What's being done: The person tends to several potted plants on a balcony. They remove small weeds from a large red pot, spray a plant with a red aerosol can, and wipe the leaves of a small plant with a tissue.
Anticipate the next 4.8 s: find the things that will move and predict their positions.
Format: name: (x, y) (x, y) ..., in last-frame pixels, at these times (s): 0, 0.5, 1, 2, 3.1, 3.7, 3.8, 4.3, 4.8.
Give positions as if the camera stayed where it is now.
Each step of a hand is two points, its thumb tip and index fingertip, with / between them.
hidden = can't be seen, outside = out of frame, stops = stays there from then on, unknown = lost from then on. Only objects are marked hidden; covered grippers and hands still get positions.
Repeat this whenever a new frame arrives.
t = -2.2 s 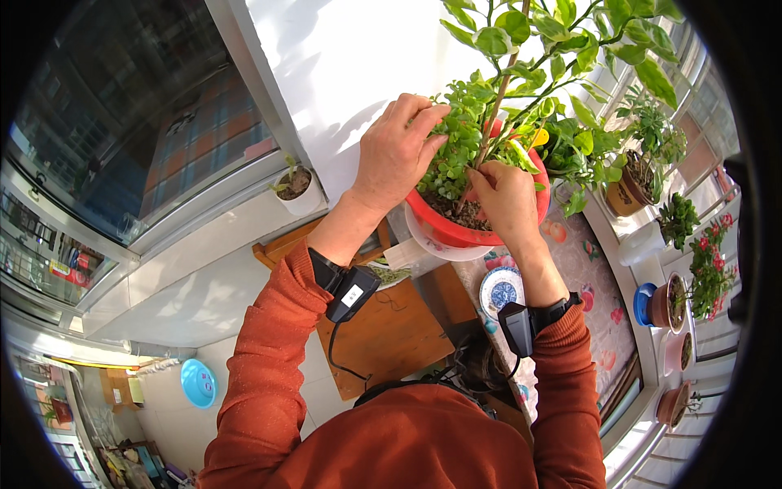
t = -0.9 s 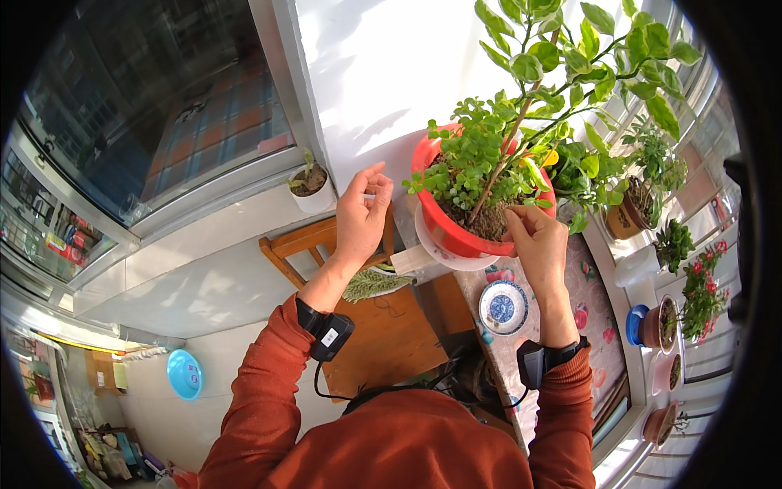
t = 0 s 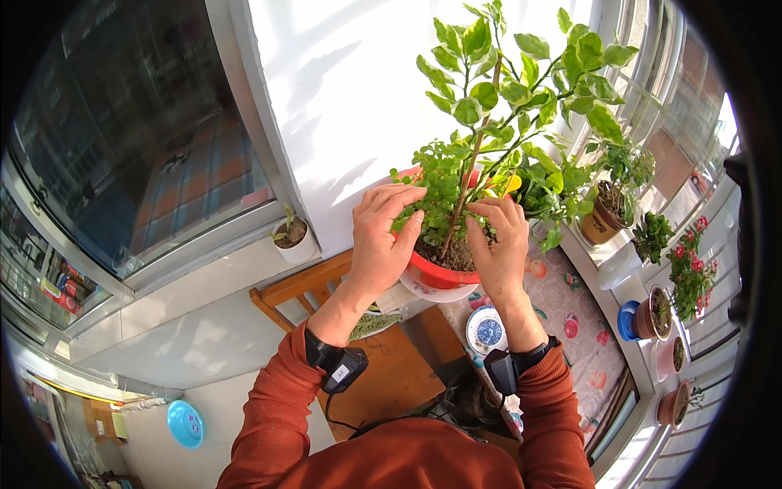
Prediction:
left hand: (414, 215)/(420, 191) (439, 186)/(453, 168) (392, 185)/(401, 176) (377, 212)/(384, 205) (371, 323)/(375, 316) (365, 205)/(375, 205) (373, 194)/(383, 195) (384, 193)/(390, 192) (383, 223)/(388, 222)
right hand: (472, 220)/(475, 207) (460, 216)/(466, 210) (460, 220)/(466, 213) (449, 219)/(456, 216) (541, 391)/(546, 385) (498, 316)/(509, 290) (491, 299)/(502, 272) (486, 287)/(503, 255) (517, 258)/(514, 232)

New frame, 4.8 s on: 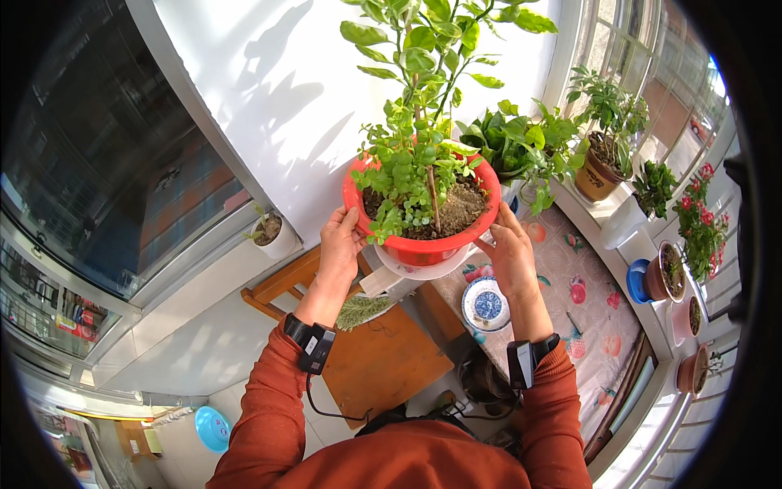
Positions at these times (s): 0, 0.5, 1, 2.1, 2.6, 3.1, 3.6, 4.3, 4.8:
large red pot with leafy plant: (423, 205) (425, 201) (425, 200) (437, 200) (438, 199) (424, 204) stops
left hand: (352, 207)/(358, 204) (385, 226)/(376, 211) (377, 221)/(354, 203) (479, 209)/(447, 158) (470, 212)/(425, 157) (378, 227)/(359, 212) (351, 214)/(355, 202) (320, 190)/(333, 196) (324, 231)/(343, 228)
right hand: (497, 226)/(494, 197) (513, 190)/(497, 175) (518, 195)/(502, 183) (518, 216)/(505, 200) (520, 216)/(506, 203) (509, 206)/(501, 202) (479, 218)/(476, 225) (443, 247)/(438, 252) (473, 263)/(465, 269)

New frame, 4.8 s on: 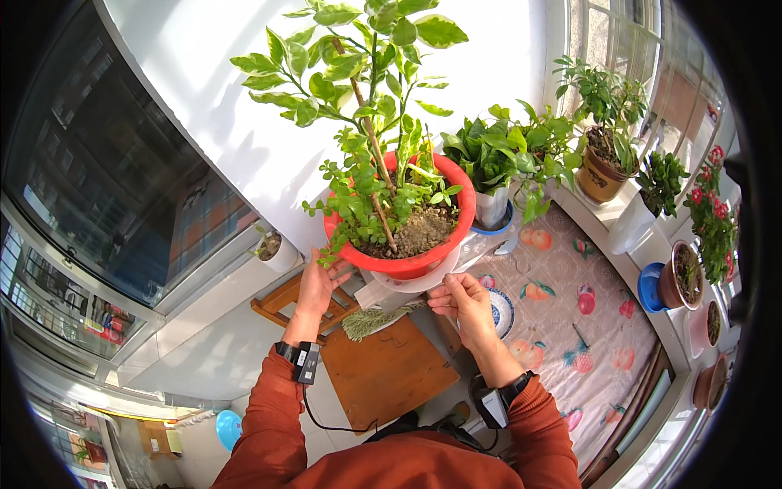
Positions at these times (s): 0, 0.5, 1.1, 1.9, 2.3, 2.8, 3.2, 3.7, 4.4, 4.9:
left hand: (315, 247)/(336, 244) (370, 330)/(377, 324) (391, 353)/(398, 346) (355, 368)/(365, 364) (405, 396)/(414, 392) (486, 424)/(494, 416) (555, 330)/(560, 323) (608, 199)/(601, 203) (640, 243)/(635, 210) (585, 156)/(587, 169)
right hand: (451, 276)/(445, 282) (537, 334)/(530, 337) (557, 363)/(551, 363) (516, 452)/(510, 452) outside outside outside outside outside outside/(580, 487)

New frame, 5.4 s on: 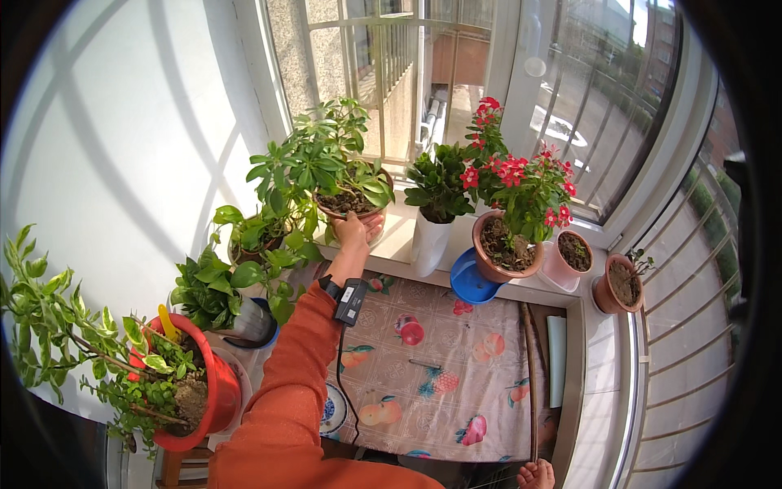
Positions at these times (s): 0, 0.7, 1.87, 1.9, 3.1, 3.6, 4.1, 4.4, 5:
yellow-brown pot with umbrella plant: (354, 205) (360, 216) (360, 216) (360, 216) (360, 216) (356, 214) (360, 224) (367, 227) (362, 209)
left hand: (349, 211)/(360, 212) (373, 163)/(368, 144) (334, 156)/(321, 152) (334, 154)/(322, 150) (340, 224)/(352, 233) (332, 210)/(342, 215) (374, 210)/(387, 211) (339, 207)/(361, 218) (360, 211)/(380, 214)

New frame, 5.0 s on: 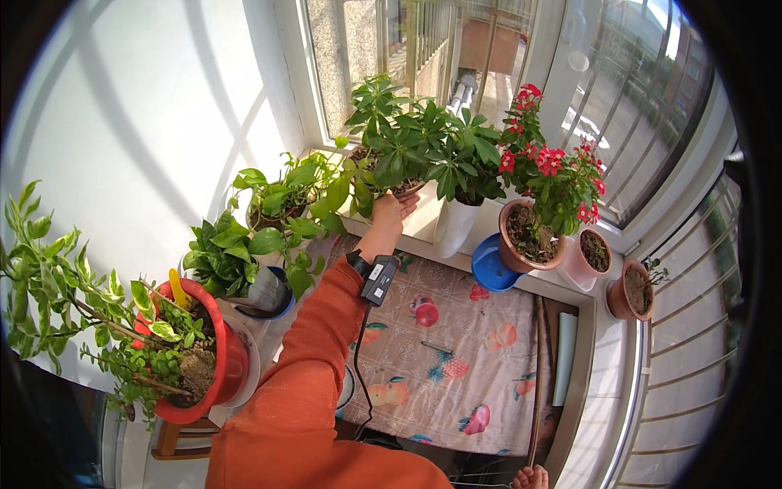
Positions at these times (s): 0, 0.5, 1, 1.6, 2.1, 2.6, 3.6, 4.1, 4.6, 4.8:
yellow-brown pot with umbrella plant: (389, 183) (386, 183) (392, 201) (394, 195) stops
left hand: (386, 186)/(406, 190) (393, 186)/(412, 188) (370, 180)/(384, 190) (370, 187)/(379, 193) (344, 181)/(348, 186) (350, 183)/(349, 178) (362, 183)/(366, 188) (356, 180)/(361, 187) (393, 236)/(403, 246) (427, 292)/(440, 300)
right hand: (542, 467)/(537, 463) (539, 470)/(535, 464) (535, 474)/(530, 469) (528, 476)/(526, 472) (527, 476)/(524, 471) (528, 472)/(524, 467) (524, 479)/(523, 474) (523, 480)/(521, 476) (522, 483)/(519, 477) outside

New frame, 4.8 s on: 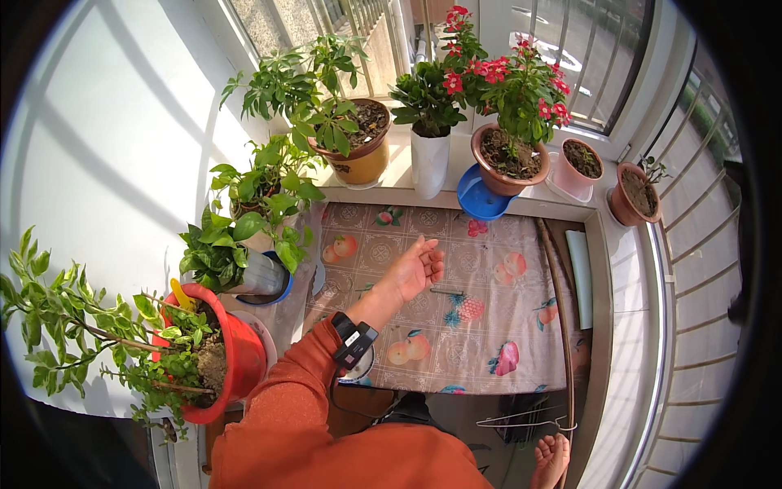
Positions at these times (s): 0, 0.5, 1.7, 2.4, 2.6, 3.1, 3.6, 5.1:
blue and white patterned dish: (358, 363) (358, 363) (338, 322) (496, 337) (564, 437) hidden hidden hidden
left hand: (419, 237)/(435, 242) (461, 391)/(469, 393) (315, 323)/(325, 332) (468, 330)/(474, 323) (551, 414)/(555, 405) outside unknown
right hand: (562, 436)/(559, 432) outside outside outside outside outside unknown

